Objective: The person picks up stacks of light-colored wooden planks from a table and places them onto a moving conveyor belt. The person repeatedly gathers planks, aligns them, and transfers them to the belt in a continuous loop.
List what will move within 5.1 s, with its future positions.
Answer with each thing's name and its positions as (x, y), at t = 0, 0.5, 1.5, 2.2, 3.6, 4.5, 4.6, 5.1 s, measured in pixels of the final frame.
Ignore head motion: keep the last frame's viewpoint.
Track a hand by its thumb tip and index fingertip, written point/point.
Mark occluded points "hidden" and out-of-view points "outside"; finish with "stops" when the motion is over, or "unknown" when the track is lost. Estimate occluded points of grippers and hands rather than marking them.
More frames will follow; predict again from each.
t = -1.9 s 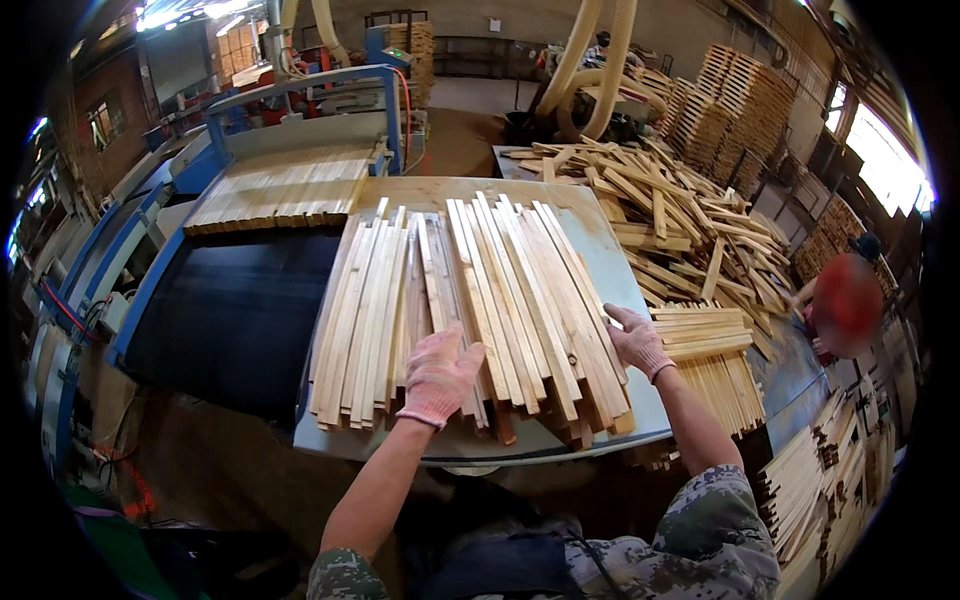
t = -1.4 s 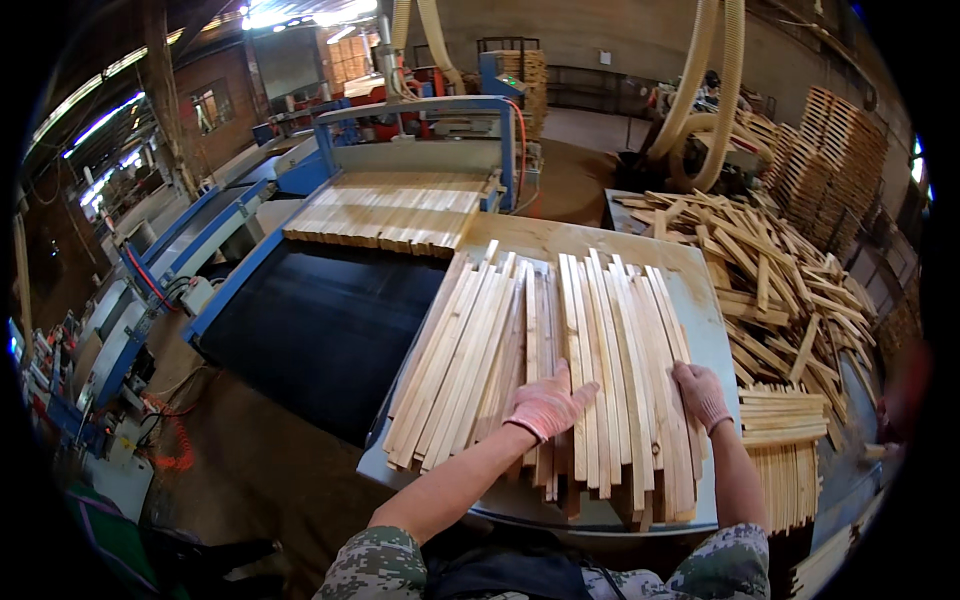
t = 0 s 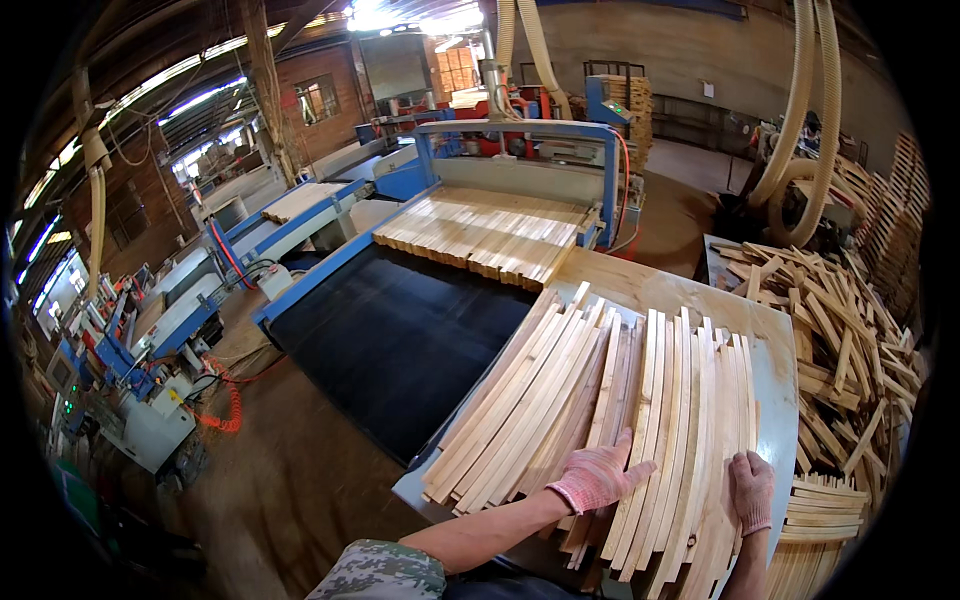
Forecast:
bundle of light wooden planks: (687, 447) (691, 445) (687, 432) (688, 445) (683, 454) (659, 423) (621, 409) (429, 360)
left hand: (652, 465)/(620, 430) (653, 463)/(620, 427) (657, 462)/(626, 430) (655, 465)/(620, 431) (647, 465)/(611, 438) (613, 453)/(591, 387) (570, 439)/(558, 370) (385, 366)/(399, 337)
right hand: (741, 456)/(740, 467) (742, 456)/(743, 467) (747, 450)/(743, 468) (745, 456)/(740, 470) (740, 450)/(737, 464) (701, 438)/(716, 454) (668, 424)/(685, 438) (430, 360)/(459, 377)

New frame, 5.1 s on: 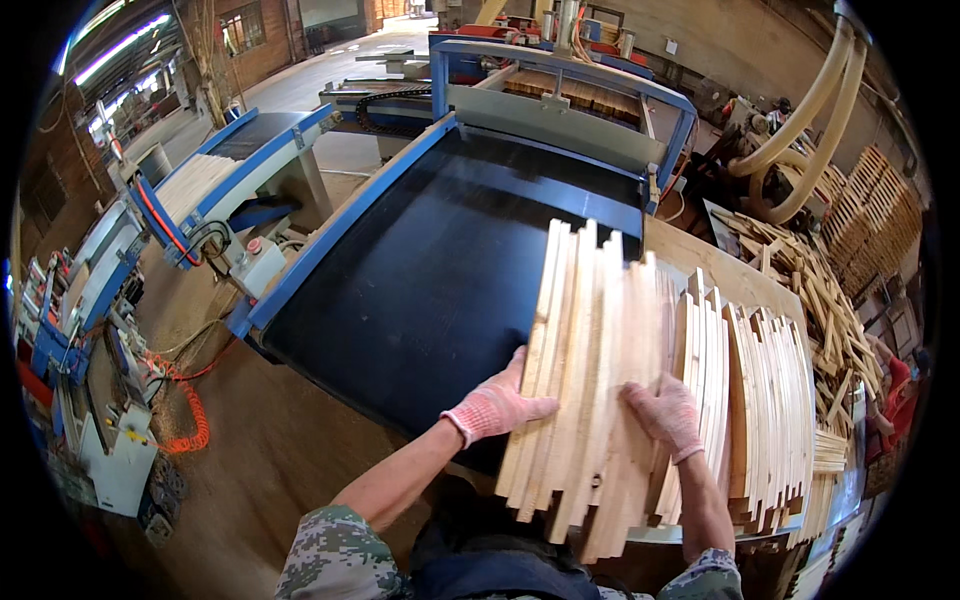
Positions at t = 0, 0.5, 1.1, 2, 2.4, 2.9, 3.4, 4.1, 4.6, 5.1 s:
bundle of light wooden planks: (593, 378) (454, 351) (345, 278) (351, 266) stops
narrow bundle of light wooden planks: (702, 397) (702, 397) (702, 397) (693, 408) (687, 400) (495, 350) (402, 294) (412, 286) stops
left hand: (560, 404)/(532, 349) (427, 344)/(392, 312) (324, 418)/(321, 404) (670, 421)/(647, 388) (675, 420)/(655, 386) (488, 383)/(457, 351) (377, 400)/(374, 376) (683, 445)/(678, 411) (737, 440)/(710, 402) (745, 435)/(705, 408)
right hand: (629, 387)/(647, 396) (475, 366)/(489, 376) (367, 306)/(372, 296) (721, 436)/(724, 428) (693, 409)/(700, 415) (498, 377)/(524, 371) (411, 317)/(424, 313) (780, 402)/(790, 395) (798, 403)/(795, 421) (796, 402)/(797, 420)

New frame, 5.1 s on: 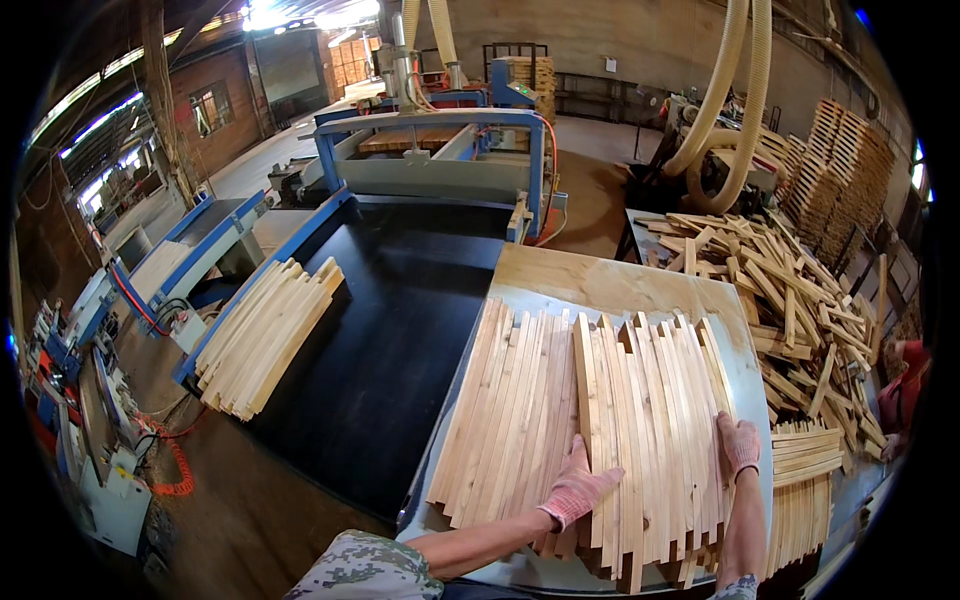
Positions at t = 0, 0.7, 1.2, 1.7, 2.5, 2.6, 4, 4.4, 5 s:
wide bundle of light wooden planks: (653, 432) (543, 406) (367, 390) (361, 395) (352, 395) stops
small bunch of light wooden planks: (473, 405) (473, 405) (473, 405) (473, 405) (473, 405) (473, 405) (438, 406) (436, 401) (478, 249)
left hand: (621, 469)/(573, 439) (480, 442)/(461, 402) (306, 394)/(315, 369) (303, 379)/(302, 366) (281, 360)/(275, 340) (283, 361)/(276, 342) (277, 357)/(273, 338) (273, 352)/(272, 335) (210, 351)/(188, 332)
right hand: (724, 415)/(736, 434) (629, 382)/(659, 404) (413, 389)/(452, 412) (388, 400)/(415, 427) (437, 519)/(489, 525) (441, 525)/(496, 533) (391, 489)/(432, 471) (388, 511)/(419, 485) (497, 536)/(519, 509)

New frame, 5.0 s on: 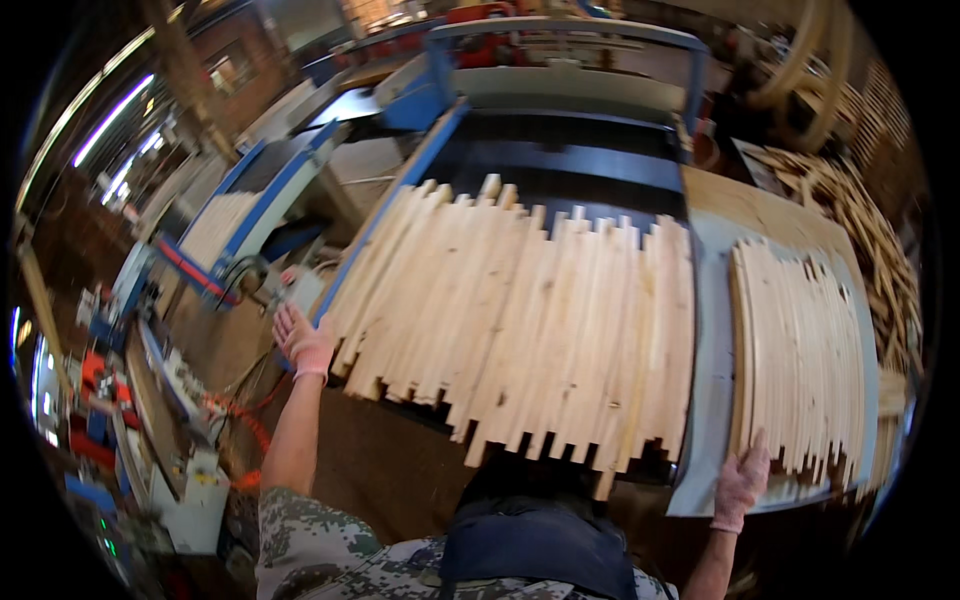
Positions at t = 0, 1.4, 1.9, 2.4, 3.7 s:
left hand: (326, 318)/(289, 300) (569, 398)/(582, 374) (695, 395)/(690, 354) (718, 386)/(710, 352) (707, 353)/(698, 326)
right hand: (739, 462)/(764, 430) (734, 455)/(767, 430) (823, 484)/(845, 482) (852, 426)/(859, 422) (848, 385)/(854, 385)

